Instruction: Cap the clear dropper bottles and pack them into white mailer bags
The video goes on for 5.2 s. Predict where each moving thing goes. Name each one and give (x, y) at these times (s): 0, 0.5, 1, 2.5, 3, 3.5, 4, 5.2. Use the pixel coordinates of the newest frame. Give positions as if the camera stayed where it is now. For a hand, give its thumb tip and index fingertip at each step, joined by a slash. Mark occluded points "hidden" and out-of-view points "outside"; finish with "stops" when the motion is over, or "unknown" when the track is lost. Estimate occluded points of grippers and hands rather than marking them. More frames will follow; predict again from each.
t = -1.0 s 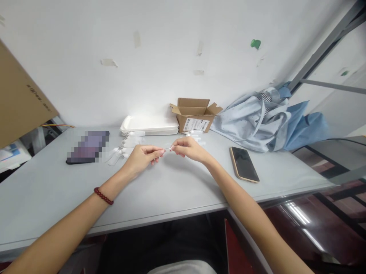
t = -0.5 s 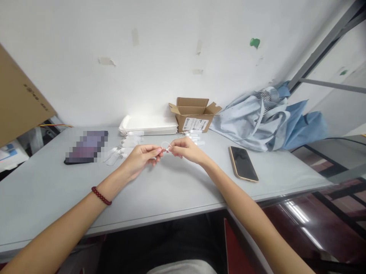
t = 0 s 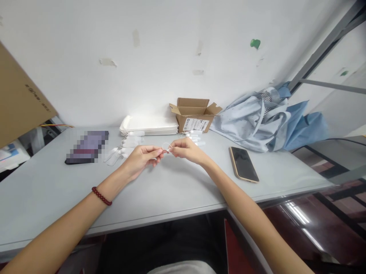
clear dropper bottle with white cap: (170, 150) (169, 154) (168, 156) (164, 150) (132, 136) (136, 134) stops
clear dropper bottle with white cap: hidden hidden hidden hidden hidden (195, 143) (191, 144) (171, 150)
clear dropper bottle with white cap: hidden hidden hidden hidden hidden hidden (186, 141) (164, 146)
left hand: (164, 151)/(165, 156) (167, 156)/(164, 162) (166, 157)/(162, 165) (156, 147)/(154, 152) (122, 136)/(119, 139) (127, 137)/(127, 134) (159, 152)/(162, 151) (165, 151)/(162, 158)
right hand: (171, 149)/(172, 156) (168, 156)/(169, 156) (166, 158)/(168, 156) (166, 151)/(168, 152) (196, 141)/(190, 140) (200, 145)/(194, 143) (192, 148)/(189, 146) (174, 149)/(167, 149)

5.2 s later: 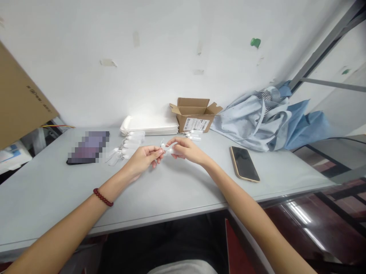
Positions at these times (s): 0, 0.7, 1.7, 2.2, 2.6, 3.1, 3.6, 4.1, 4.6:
clear dropper bottle with white cap: (171, 150) (171, 152) (170, 155) (169, 151) (153, 140) (135, 139) hidden hidden hidden
clear dropper bottle with white cap: (164, 146) (164, 146) (165, 147) (164, 147) (165, 149) (165, 148) (167, 141) stops
left hand: (165, 151)/(162, 158) (166, 152)/(162, 159) (166, 155)/(162, 162) (163, 150)/(163, 157) (144, 140)/(141, 144) (124, 140)/(123, 143) (149, 143)/(151, 138) (158, 148)/(155, 153) (158, 146)/(158, 150)
right hand: (175, 149)/(168, 149) (174, 150)/(166, 147) (172, 153)/(164, 147) (173, 150)/(167, 146) (172, 147)/(166, 144) (165, 158)/(163, 154) (171, 143)/(171, 142) (179, 136)/(179, 137) (177, 137)/(176, 139)

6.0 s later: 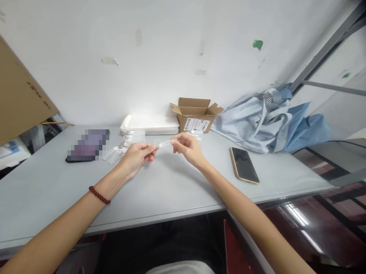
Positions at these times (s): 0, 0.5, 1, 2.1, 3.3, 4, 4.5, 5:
clear dropper bottle with white cap: (165, 145) (164, 145) (165, 142) (134, 140) hidden hidden hidden hidden
clear dropper bottle with white cap: hidden hidden hidden (192, 137) (173, 146) (169, 150) (169, 151) (169, 153)
left hand: (159, 147)/(158, 152) (158, 147)/(157, 152) (156, 143)/(155, 148) (124, 141)/(120, 147) (162, 149)/(161, 148) (161, 148)/(161, 153) (160, 149)/(163, 151) (162, 153)/(159, 161)
right hand: (170, 141)/(171, 142) (170, 143)/(170, 143) (172, 140)/(172, 140) (192, 140)/(190, 136) (171, 148)/(171, 149) (165, 151)/(167, 154) (165, 152)/(167, 154) (163, 154)/(167, 156)

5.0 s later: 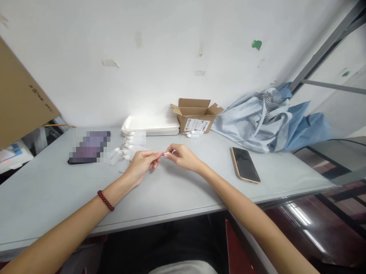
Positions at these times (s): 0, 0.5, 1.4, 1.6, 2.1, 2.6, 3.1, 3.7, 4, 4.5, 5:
clear dropper bottle with white cap: (170, 154) (169, 155) (168, 148) (168, 150) (168, 151) (167, 151) (139, 135) stops
left hand: (163, 153)/(160, 161) (165, 155)/(160, 164) (160, 149)/(157, 156) (161, 151)/(157, 157) (161, 152)/(158, 157) (160, 153)/(158, 158) (129, 137)/(128, 141) (120, 136)/(120, 137) (143, 142)/(145, 141) (159, 155)/(163, 155) (160, 156)/(163, 156)
right hand: (164, 155)/(168, 157) (165, 156)/(169, 158) (168, 149)/(167, 151) (167, 151)/(167, 152) (167, 152)/(167, 153) (166, 153)/(166, 153) (187, 138)/(186, 135) (194, 141)/(191, 136) (195, 140)/(192, 134) (194, 140)/(193, 137) (190, 141)/(190, 141)

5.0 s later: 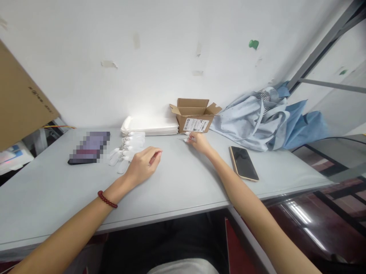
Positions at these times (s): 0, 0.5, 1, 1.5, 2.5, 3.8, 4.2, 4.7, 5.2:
clear dropper bottle with white cap: (192, 139) (193, 136) (166, 153) (169, 153) (170, 150) (166, 154) (165, 153) (135, 137) hidden
left hand: (159, 155)/(162, 156) (160, 156)/(163, 156) (163, 151)/(164, 150) (158, 147)/(155, 153) (161, 150)/(160, 154) (162, 155)/(160, 160) (162, 154)/(161, 158) (122, 137)/(123, 138) (142, 143)/(146, 140)
right hand: (189, 140)/(189, 140) (194, 124)/(194, 133) (164, 151)/(169, 160) (164, 150)/(173, 160) (166, 144)/(176, 155) (161, 150)/(170, 159) (161, 149)/(170, 158) (182, 145)/(184, 141) (184, 147)/(182, 147)

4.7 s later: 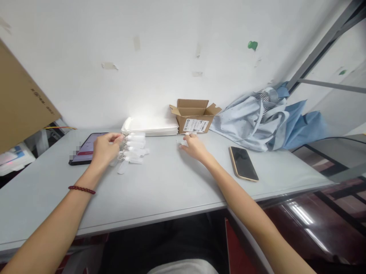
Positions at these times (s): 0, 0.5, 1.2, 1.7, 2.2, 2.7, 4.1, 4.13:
clear dropper bottle with white cap: (185, 144) (182, 145) (170, 145) (172, 143) (170, 147) (171, 148) (170, 154) (170, 154)
left hand: (122, 137)/(123, 139) (142, 143)/(146, 140) (159, 151)/(159, 153) (159, 152)/(159, 155) (161, 151)/(160, 152) (162, 152)/(161, 154) (163, 158)/(162, 161) (163, 157)/(162, 161)
right hand: (182, 146)/(184, 141) (184, 148)/(182, 148) (171, 140)/(175, 151) (173, 136)/(178, 148) (170, 140)/(178, 151) (169, 140)/(176, 152) (167, 146)/(170, 156) (167, 145)/(170, 156)

